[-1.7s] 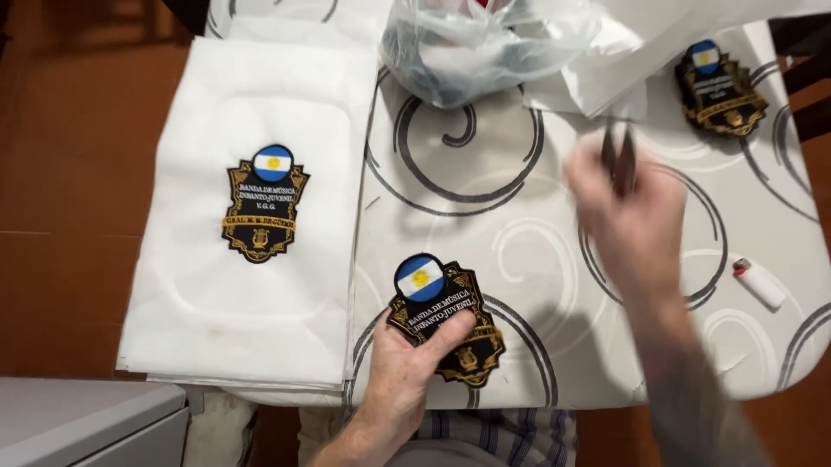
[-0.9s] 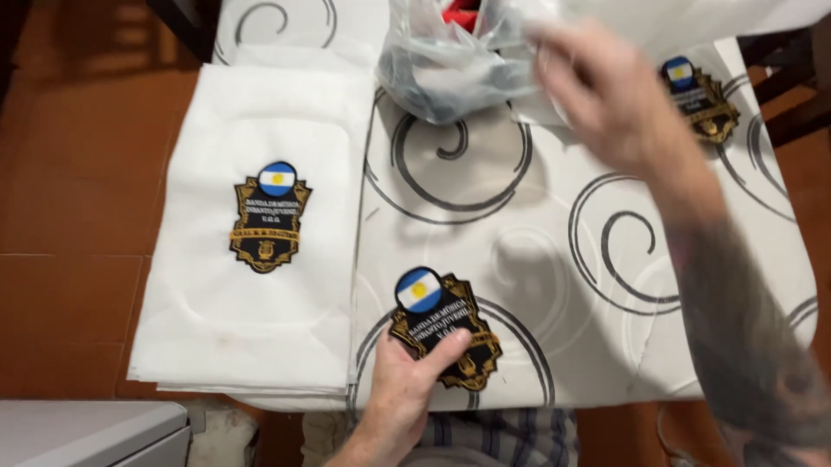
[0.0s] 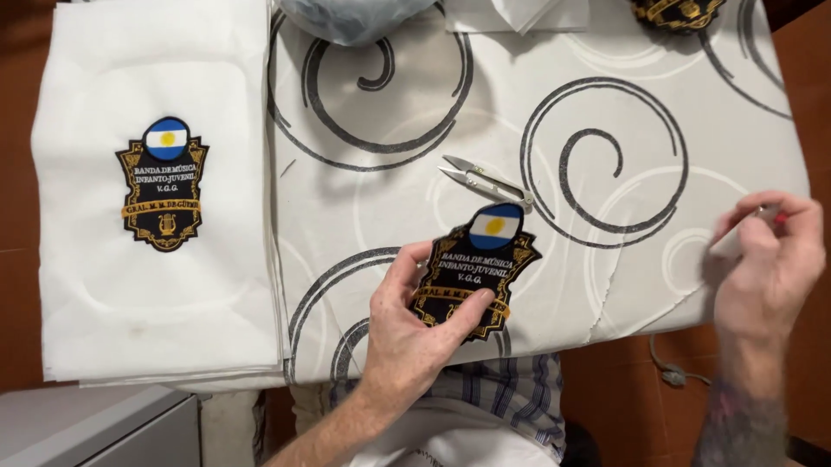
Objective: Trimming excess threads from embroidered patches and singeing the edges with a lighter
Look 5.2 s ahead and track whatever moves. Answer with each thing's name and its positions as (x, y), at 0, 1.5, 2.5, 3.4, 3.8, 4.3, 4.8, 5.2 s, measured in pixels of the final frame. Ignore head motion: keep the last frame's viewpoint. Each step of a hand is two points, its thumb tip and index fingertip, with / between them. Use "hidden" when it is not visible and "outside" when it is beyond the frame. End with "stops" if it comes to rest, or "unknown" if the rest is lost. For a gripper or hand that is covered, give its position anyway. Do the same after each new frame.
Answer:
black and gold embroidered patch: (475, 274) (485, 262) (492, 272) (487, 265) (490, 267) (495, 272) stops
white lighter: (745, 232) (549, 320) (574, 315) (551, 340) (560, 320) (566, 314) (612, 283) (608, 296)
left hand: (484, 295)/(455, 252) (496, 285)/(468, 250) (508, 294)/(484, 256) (499, 290)/(473, 258) (493, 287)/(473, 245) (498, 292)/(471, 240) (499, 297)/(473, 244) (495, 299)/(466, 240)
right hand: (738, 228)/(733, 204) (524, 328)/(557, 328) (529, 324)/(532, 319) (519, 348)/(555, 366) (523, 329)/(557, 341) (530, 323)/(565, 341) (565, 295)/(606, 320) (562, 308)/(602, 328)

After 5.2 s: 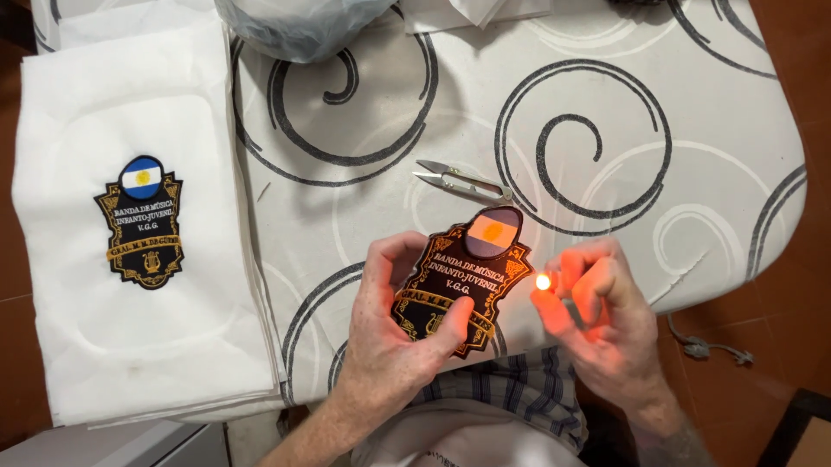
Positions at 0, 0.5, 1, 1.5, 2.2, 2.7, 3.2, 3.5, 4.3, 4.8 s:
black and gold embroidered patch: (462, 282) (456, 299) (459, 305) (462, 316) (459, 317) (438, 277) (439, 269) (440, 271) (437, 267) (456, 251)
white lighter: (564, 298) (556, 296) (561, 291) (562, 278) (598, 273) (568, 320) (552, 326) (540, 331) (553, 312) (548, 316)
left hand: (466, 305)/(432, 248) (459, 322)/(434, 251) (462, 328)/(440, 254) (462, 334)/(446, 260) (464, 337)/(461, 259) (491, 303)/(461, 255) (457, 299)/(457, 260) (469, 313)/(458, 275) (467, 301)/(442, 244) (460, 291)/(467, 288)
right hand: (540, 305)/(580, 322) (535, 309)/(577, 323) (537, 299)/(584, 312) (541, 287)/(587, 300) (540, 269)/(537, 247) (544, 302)/(527, 293) (527, 323)/(567, 310) (513, 329)/(547, 327) (528, 314)/(569, 316) (525, 318)/(562, 319)

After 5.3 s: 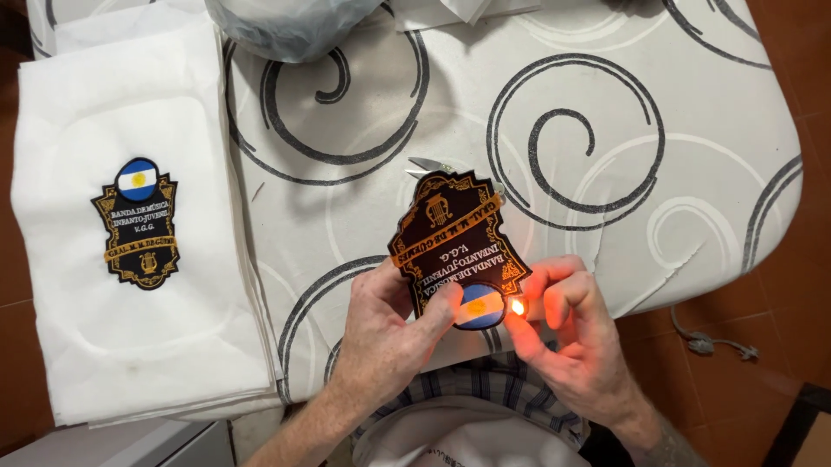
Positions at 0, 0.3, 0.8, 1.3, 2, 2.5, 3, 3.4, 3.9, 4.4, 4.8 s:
black and gold embroidered patch: (457, 248) (461, 251) (465, 259) (472, 271) (476, 278) (479, 278) (481, 288) (469, 271) (465, 269) (471, 275) (475, 277)
white lighter: (538, 320) (547, 313) (551, 313) (540, 329) (545, 313) (553, 304) (594, 305) (569, 320) (570, 326) (557, 324) (562, 324)
left hand: (454, 286)/(462, 279) (459, 284)/(467, 280) (459, 286)/(468, 281) (459, 294)/(470, 264) (461, 295)/(459, 254) (464, 296)/(459, 256) (465, 304)/(466, 263) (489, 301)/(486, 295) (480, 289)/(486, 280) (487, 299)/(483, 294) (488, 298)/(487, 294)
right hand: (513, 325)/(550, 325) (524, 316)/(563, 320) (525, 320)/(566, 323) (517, 333)/(558, 338) (523, 317)/(568, 325) (537, 314)/(578, 322) (557, 300)/(555, 273) (544, 298)/(536, 304) (540, 323)/(583, 323) (527, 323)/(573, 329) (537, 322)/(585, 328)

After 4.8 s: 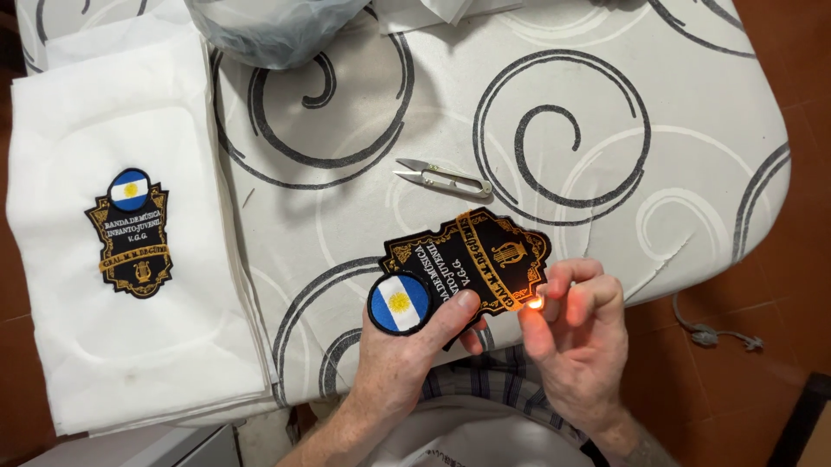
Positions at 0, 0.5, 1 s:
white lighter: (549, 317) (556, 304) (584, 306)
right hand: (525, 316)/(572, 320) (532, 306)/(576, 310) (538, 298)/(543, 279)

